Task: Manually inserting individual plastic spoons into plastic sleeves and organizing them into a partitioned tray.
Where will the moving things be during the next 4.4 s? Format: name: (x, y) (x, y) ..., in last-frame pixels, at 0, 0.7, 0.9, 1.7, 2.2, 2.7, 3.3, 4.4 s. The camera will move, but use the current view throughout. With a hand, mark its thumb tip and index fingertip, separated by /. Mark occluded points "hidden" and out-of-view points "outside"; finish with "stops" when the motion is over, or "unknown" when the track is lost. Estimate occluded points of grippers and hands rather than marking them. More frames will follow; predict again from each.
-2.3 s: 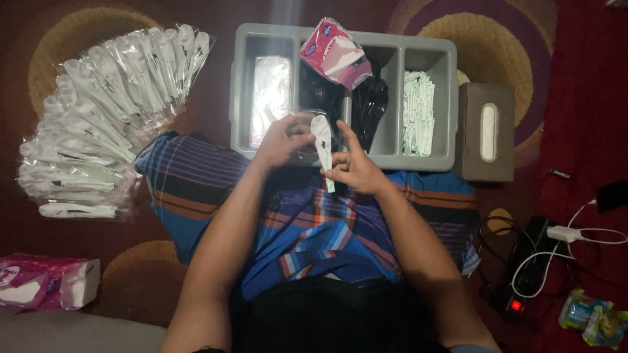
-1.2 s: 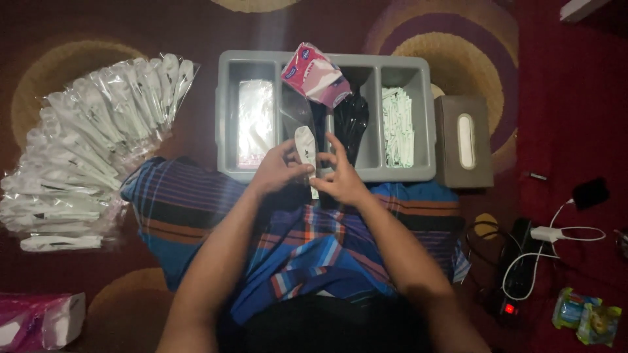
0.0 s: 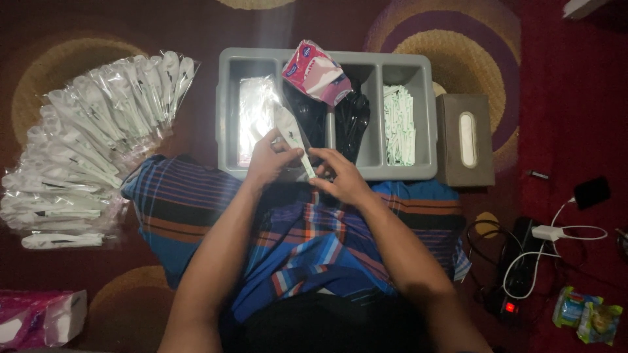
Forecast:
white-wrapped plastic spoon set: (294, 139) (295, 140) (295, 137) (297, 133) (299, 130) (304, 127) (309, 127) (337, 174)
clear plastic sleeve: (286, 123) (287, 122) (289, 122) (294, 127) (298, 128) (303, 127) (309, 127) (332, 178)
left hand: (304, 152)/(292, 136) (306, 154)/(293, 135) (305, 155)/(293, 137) (309, 161)/(301, 145) (311, 165)/(303, 146) (312, 166)/(305, 149) (312, 166)/(308, 149) (306, 201)/(320, 188)
right hand: (311, 183)/(311, 149) (309, 182)/(311, 150) (308, 181)/(312, 148) (308, 177)/(313, 148) (312, 174)/(312, 149) (311, 172)/(312, 154) (311, 176)/(313, 153) (357, 145)/(358, 149)

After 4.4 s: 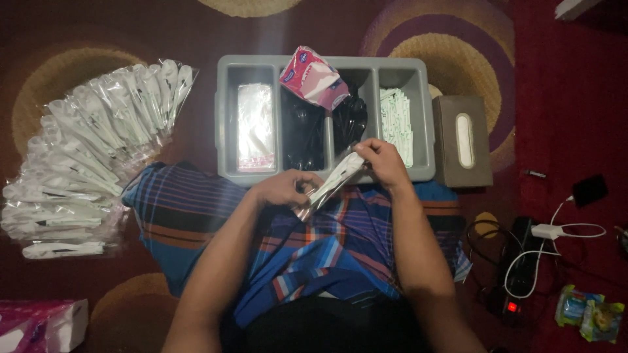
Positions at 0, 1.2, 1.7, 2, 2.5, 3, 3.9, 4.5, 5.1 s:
clear plastic sleeve: (332, 180) (331, 176) (333, 177) (333, 178) (334, 178) (331, 175) (336, 171) stops
right hand: (356, 147)/(357, 151) (372, 139)/(369, 135) (366, 141)/(365, 144) (360, 147)/(360, 150) (360, 146)/(361, 148) (361, 144)/(357, 141) (362, 143)/(363, 139) stops

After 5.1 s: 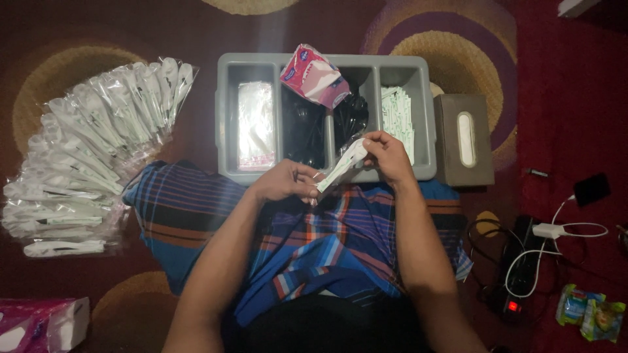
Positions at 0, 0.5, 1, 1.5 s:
white-wrapped plastic spoon set: (342, 165) (342, 163) (349, 159) (328, 171)
clear plastic sleeve: (339, 167) (340, 164) (345, 161) (324, 177)
right hand: (363, 141)/(364, 138) (363, 142)/(363, 138) (371, 138)/(371, 135) (349, 153)/(344, 148)

